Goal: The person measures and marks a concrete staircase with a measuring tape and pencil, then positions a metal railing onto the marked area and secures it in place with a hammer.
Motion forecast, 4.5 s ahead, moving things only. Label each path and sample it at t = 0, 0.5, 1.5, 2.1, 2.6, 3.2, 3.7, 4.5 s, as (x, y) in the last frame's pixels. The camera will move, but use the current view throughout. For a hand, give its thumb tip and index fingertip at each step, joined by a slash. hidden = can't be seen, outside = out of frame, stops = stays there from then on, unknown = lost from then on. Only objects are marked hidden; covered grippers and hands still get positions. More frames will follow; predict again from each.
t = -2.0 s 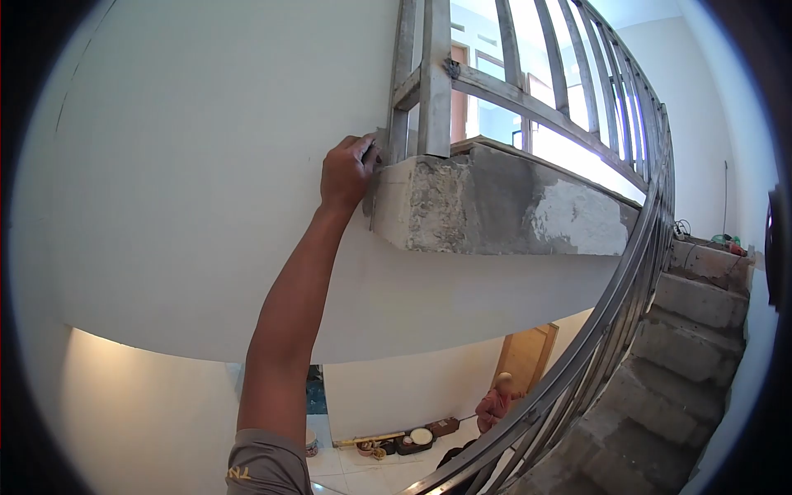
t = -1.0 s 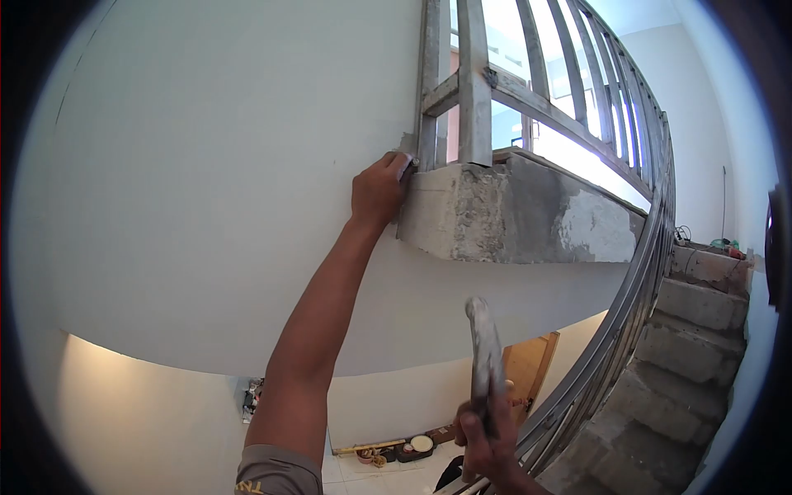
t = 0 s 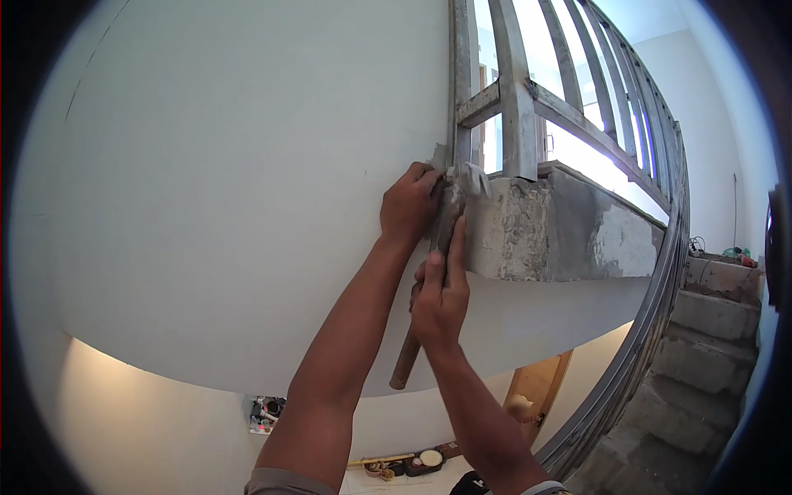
claw hammer: (439, 247) (437, 241) (432, 237) (433, 240) (442, 233) (428, 227) (429, 235) (431, 234)
left hand: (440, 184)/(439, 175) (440, 182)/(440, 175) (435, 186)/(436, 181) (416, 164)/(424, 154) (418, 145)/(427, 162) (408, 137)/(426, 159) (408, 136)/(421, 162) (406, 137)/(423, 164)
right hand: (435, 256)/(461, 223) (422, 261)/(451, 229) (421, 252)/(455, 221) (417, 264)/(450, 230) (419, 255)/(450, 217) (411, 265)/(448, 225) (406, 264)/(433, 224) (407, 259)/(436, 219)

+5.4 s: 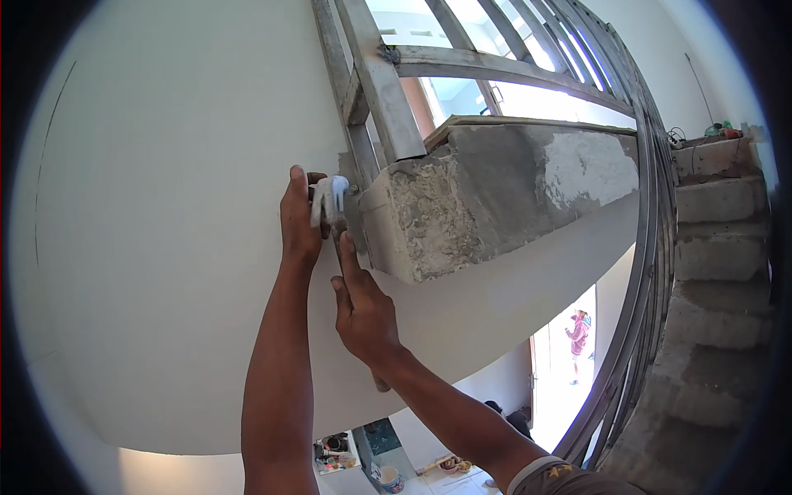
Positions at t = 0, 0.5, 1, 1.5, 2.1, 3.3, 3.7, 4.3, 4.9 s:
claw hammer: (342, 251) (352, 249) (344, 245) (350, 251) (409, 370) hidden hidden hidden (740, 237)
left hand: (293, 167)/(328, 182) (293, 167)/(327, 186) (297, 165)/(329, 182) (299, 167)/(331, 187) (343, 203)/(340, 186) unknown
right hand: (338, 281)/(355, 232) (341, 276)/(351, 227) (343, 276)/(356, 226) (342, 274)/(358, 228) (424, 409)/(435, 354) unknown

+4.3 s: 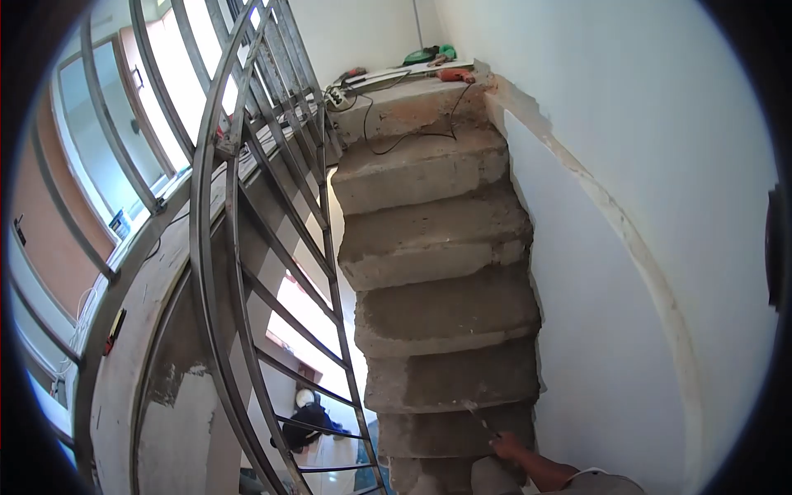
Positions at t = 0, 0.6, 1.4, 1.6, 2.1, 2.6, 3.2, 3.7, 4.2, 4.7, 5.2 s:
claw hammer: hidden (448, 233) (450, 217) (450, 217) (450, 217) (450, 217) (450, 217) (450, 217) hidden hidden hidden
black T-handle socket wrench: hidden hidden hidden (227, 158) (227, 158) (225, 155) (224, 151) (180, 132) (106, 102) (129, 85) (201, 144)

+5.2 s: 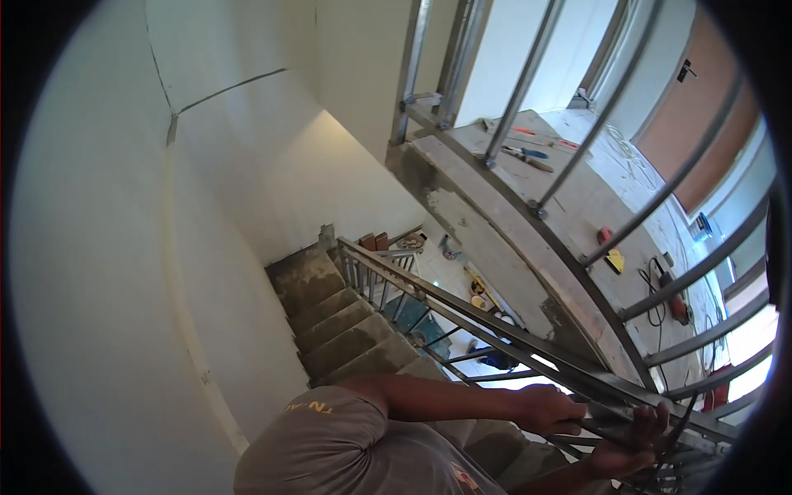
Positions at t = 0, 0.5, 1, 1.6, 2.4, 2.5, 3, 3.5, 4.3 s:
black T-handle socket wrench: (637, 438) (478, 320) (422, 286) (368, 288) (378, 268) (371, 242) (365, 184) (360, 119) (367, 121)
left hand: (573, 431)/(569, 420) (440, 356)/(437, 346) (310, 341)/(308, 346) (299, 287)/(299, 289) (358, 254)/(363, 254) (354, 249)/(360, 249) (342, 192)/(346, 186) (326, 119)/(350, 107) (333, 122)/(355, 108)
right hand: (657, 457)/(669, 411) (522, 270)/(495, 267) (399, 274)/(400, 289) (354, 289)/(355, 289) (365, 249)/(367, 246) (355, 232)/(357, 230) (279, 131)/(289, 123) (326, 112)/(335, 106) (340, 118)/(345, 113)

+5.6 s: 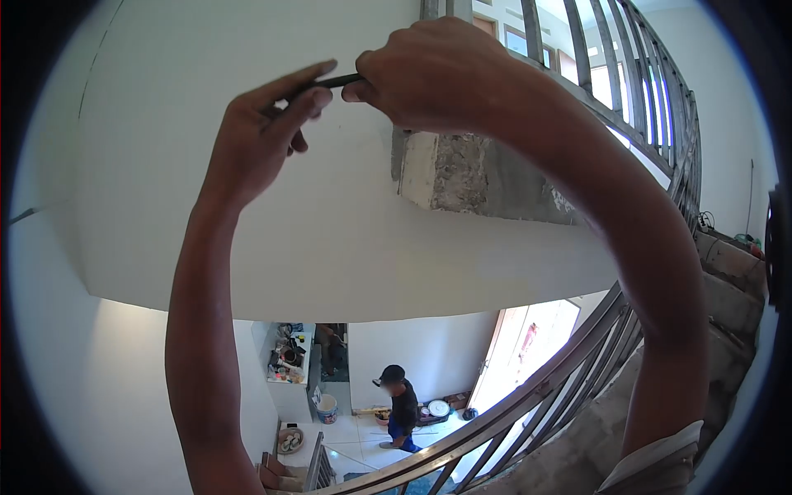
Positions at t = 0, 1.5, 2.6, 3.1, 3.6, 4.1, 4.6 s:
black T-handle socket wrench: (340, 82) (414, 99) (434, 116) (414, 134) (424, 130) (432, 126) (387, 157)
left hand: (330, 92)/(320, 67) (487, 123)/(450, 108) (455, 27)/(450, 52) (482, 102)/(443, 73) (518, 149)/(478, 121) (470, 197)/(458, 172) (329, 158)/(343, 134)
right hand: (366, 101)/(389, 85) (313, 29)/(320, 49) (395, 184)/(435, 171) (508, 83)/(476, 64) (293, 118)/(338, 103) (450, 22)/(438, 28) (433, 156)/(430, 121)

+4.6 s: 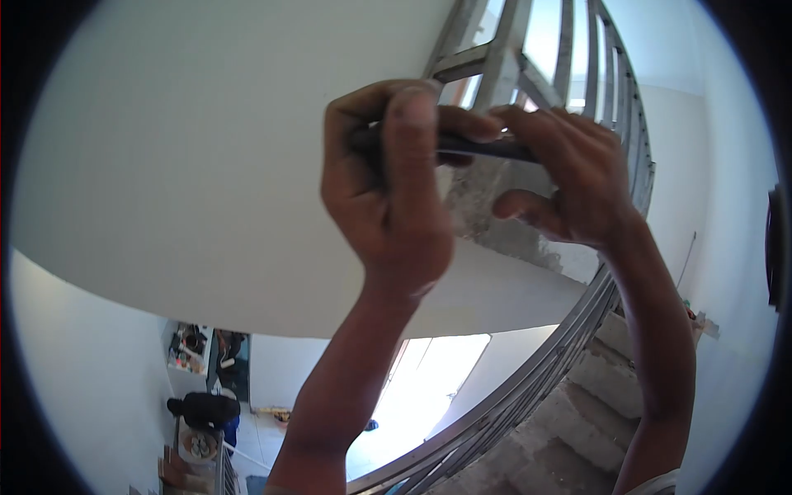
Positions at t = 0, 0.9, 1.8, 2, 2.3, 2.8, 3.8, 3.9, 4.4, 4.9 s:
black T-handle socket wrench: (455, 145) (514, 103) (469, 74) (434, 84) (400, 72) (436, 66) (458, 90) (449, 100) (469, 85) (508, 123)
left hand: (403, 107)/(411, 85) (547, 13)/(514, 46) (433, 118)/(447, 101) (402, 150)/(449, 92) (506, 124)/(430, 55) (517, 140)/(402, 49) (528, 109)/(507, 89) (523, 105)/(509, 91) (504, 103)/(506, 87) (495, 121)/(495, 79)
right hand: (498, 166)/(504, 121) (470, 93)/(443, 89) (500, 128)/(486, 52) (476, 125)/(487, 63) (470, 49)/(472, 20) (445, 58)/(439, 52) (458, 44)/(493, 39) (469, 41)/(495, 34) (458, 81)/(459, 94) (562, 51)/(542, 44)

